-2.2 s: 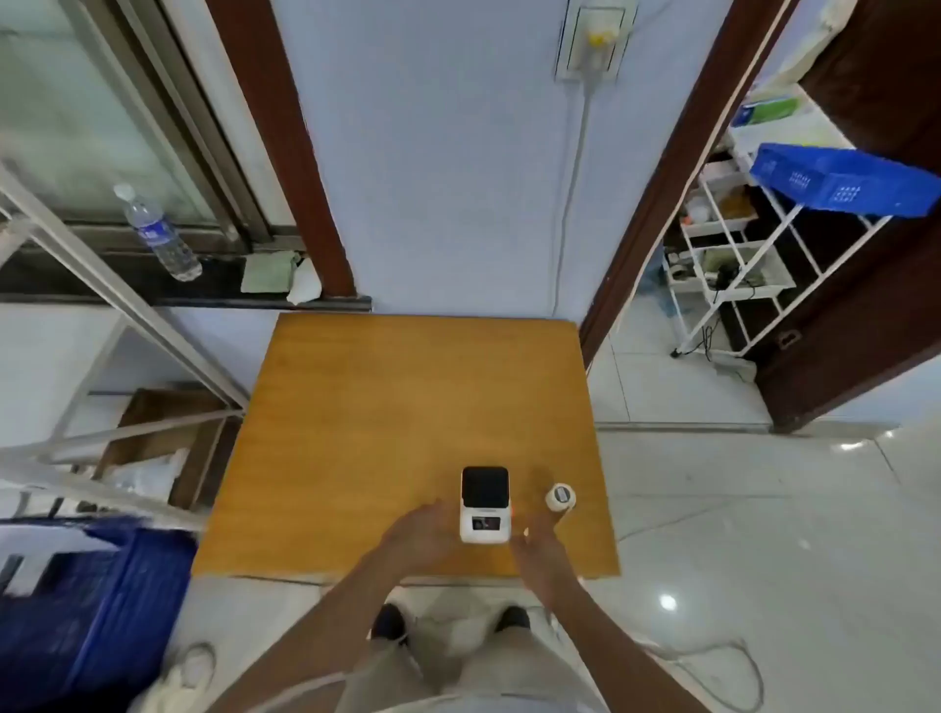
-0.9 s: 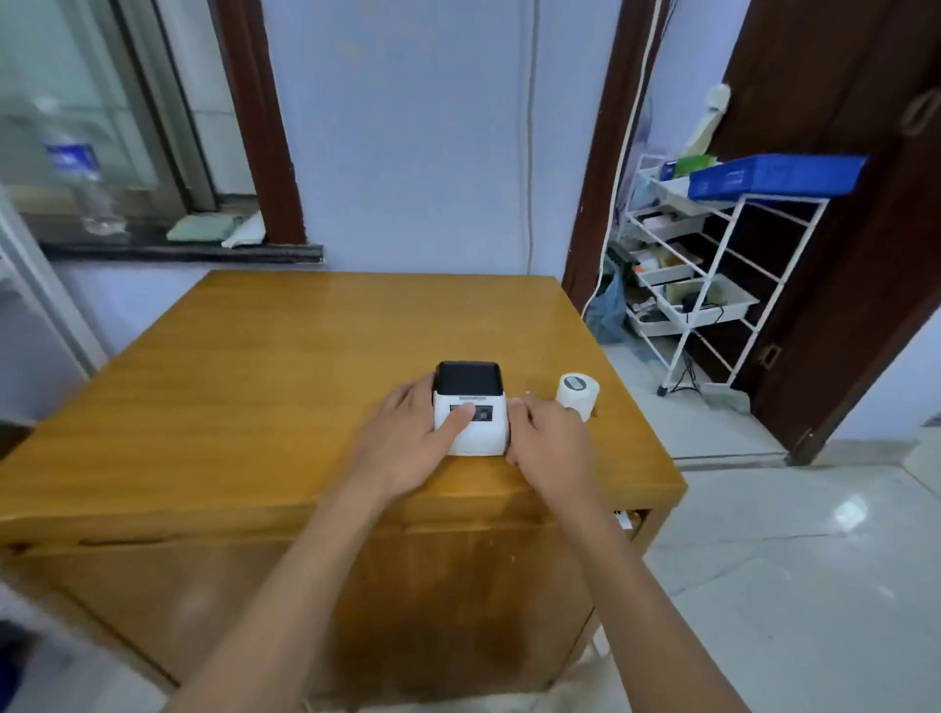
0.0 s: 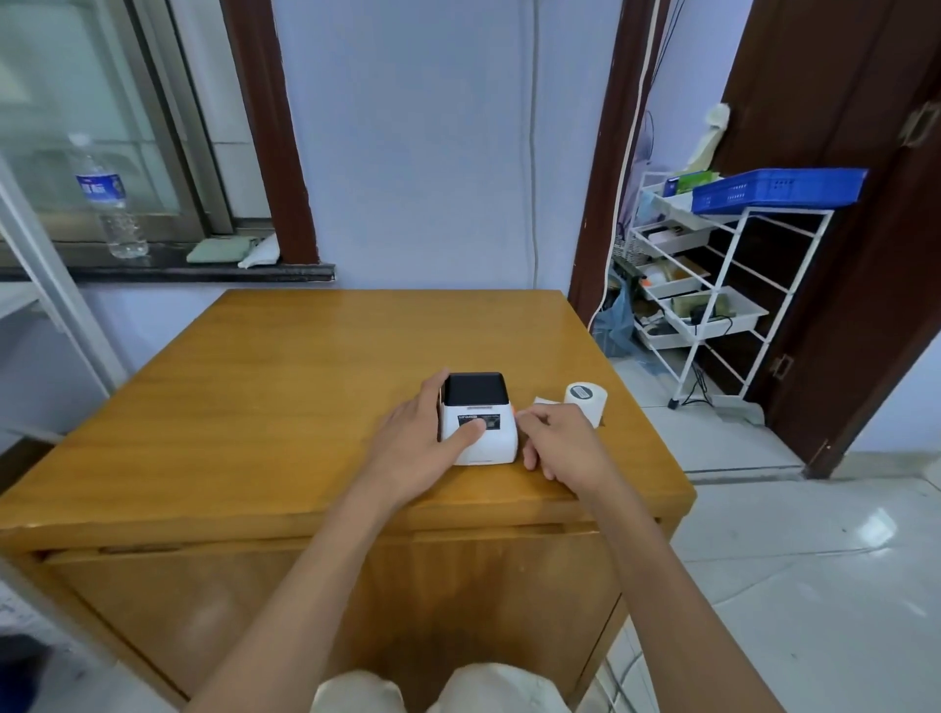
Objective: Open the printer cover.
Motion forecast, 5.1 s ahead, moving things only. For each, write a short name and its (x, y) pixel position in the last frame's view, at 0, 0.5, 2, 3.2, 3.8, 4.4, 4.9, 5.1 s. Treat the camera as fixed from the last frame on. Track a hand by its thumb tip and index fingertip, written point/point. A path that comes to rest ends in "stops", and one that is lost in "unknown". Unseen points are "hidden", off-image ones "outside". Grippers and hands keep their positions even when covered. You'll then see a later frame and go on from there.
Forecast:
thin, nearly empty white paper roll: hidden hidden hidden (479, 403) (479, 398) (476, 401) (479, 394) (503, 390)
left hand: (477, 418)/(445, 368) (479, 419)/(446, 369) (481, 425)/(442, 413) (483, 435)/(440, 422) (488, 437)/(468, 406) stops
right hand: (526, 412)/(505, 424) (526, 410)/(507, 420) (526, 403)/(530, 454) (515, 362)/(515, 447) (489, 396)/(485, 390) (477, 400)/(477, 391) (487, 391)/(486, 378) (511, 397)/(512, 382)

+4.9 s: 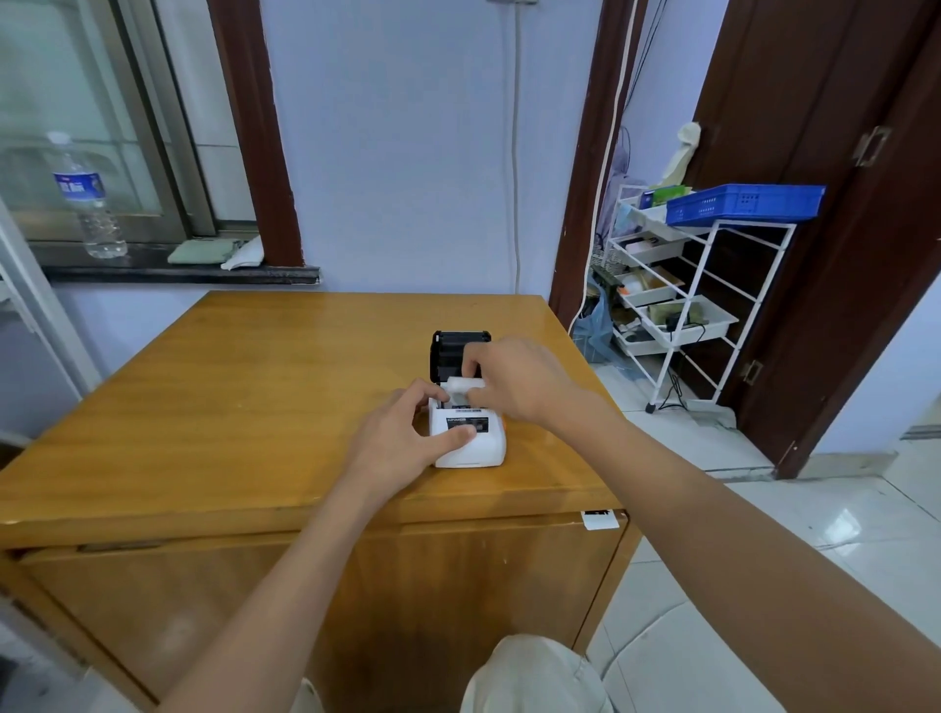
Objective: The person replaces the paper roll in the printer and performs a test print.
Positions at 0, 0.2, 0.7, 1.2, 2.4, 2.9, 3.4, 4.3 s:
full white paper roll with dark sticker: (565, 393) (565, 393) (565, 393) (562, 394) (423, 438) (458, 465) (440, 448) (461, 441)
thin, nearly empty white paper roll: (463, 390) (487, 385) (538, 433) stops
left hand: (470, 427)/(446, 403) (471, 427)/(448, 403) (469, 423)/(451, 399) (468, 423)/(451, 400) (452, 454)/(431, 431) (478, 485)/(453, 445) (431, 434)/(441, 419) (443, 418)/(461, 424)
right hand: (471, 387)/(470, 375) (494, 393)/(495, 378) (545, 445)/(553, 432) (539, 408)/(557, 386) (453, 408)/(466, 437) (500, 425)/(500, 441) (456, 470)/(470, 497) (461, 464)/(470, 427)

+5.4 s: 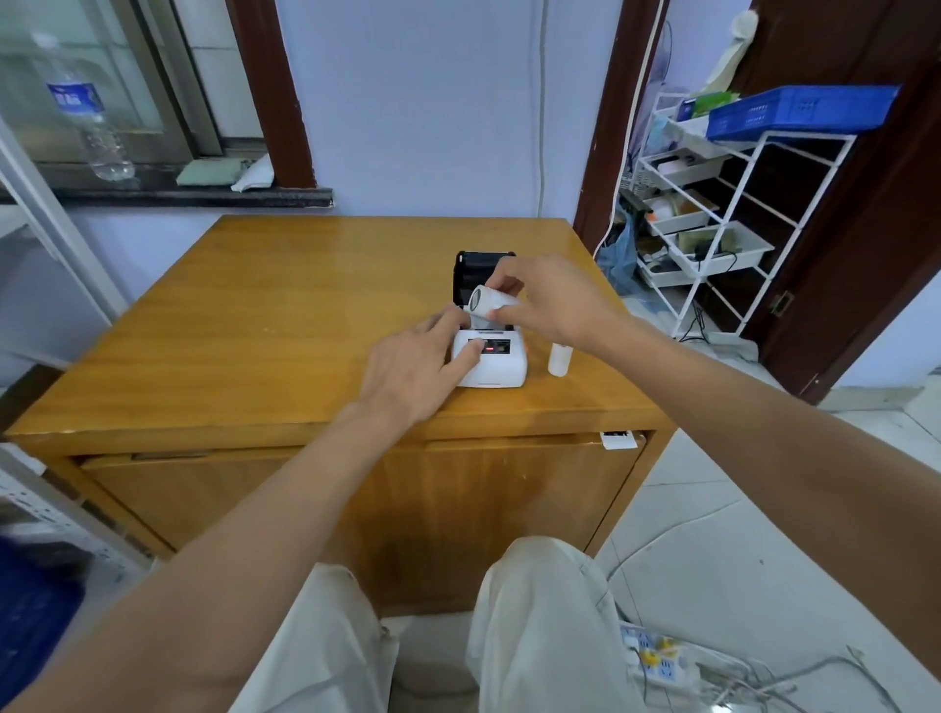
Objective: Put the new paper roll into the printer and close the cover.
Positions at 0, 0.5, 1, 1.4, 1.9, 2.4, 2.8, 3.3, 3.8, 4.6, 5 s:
left hand: (474, 337)/(461, 328) (475, 335)/(458, 317) (476, 332)/(448, 307) (475, 332)/(459, 299) (465, 328)/(467, 301) (467, 330)/(461, 318) (467, 337)/(448, 328) (468, 336)/(442, 328) (478, 342)/(445, 323) (492, 352)/(457, 296) (491, 351)/(458, 300)
right hand: (492, 317)/(492, 299) (488, 318)/(488, 313) (479, 315)/(483, 298) (485, 315)/(489, 313) (489, 335)/(495, 331) (512, 225)/(519, 212) (497, 243)/(507, 268) (485, 301)/(495, 292) (486, 321)/(487, 302) (485, 326)/(482, 311) (490, 313)/(497, 280)

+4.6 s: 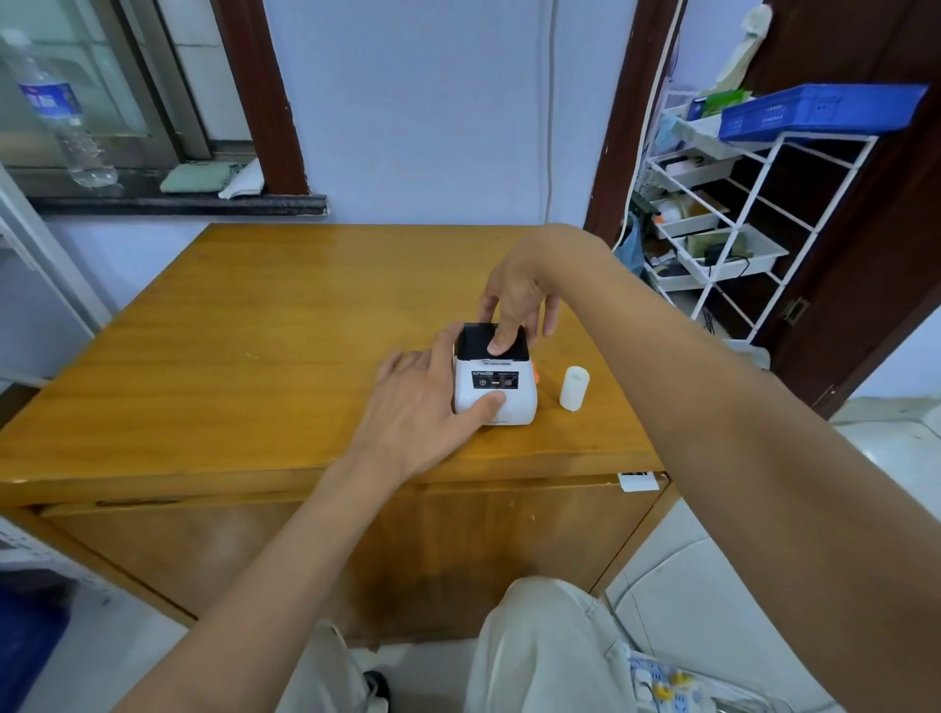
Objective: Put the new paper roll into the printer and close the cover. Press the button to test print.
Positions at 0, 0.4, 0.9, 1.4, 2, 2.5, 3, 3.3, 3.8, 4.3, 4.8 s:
white label printer with black cover: (494, 373) (494, 374) (489, 374) (482, 372) (479, 371) (465, 364) stops
left hand: (498, 388)/(460, 322) (498, 387)/(461, 327) (486, 374)/(454, 326) (474, 365)/(447, 321) (462, 368)/(443, 319) (443, 362)/(429, 310) stops
right hand: (491, 356)/(487, 336) (496, 341)/(504, 303) (505, 315)/(508, 301) (502, 345)/(502, 304) (502, 374)/(514, 320) (491, 358)/(496, 309) stops

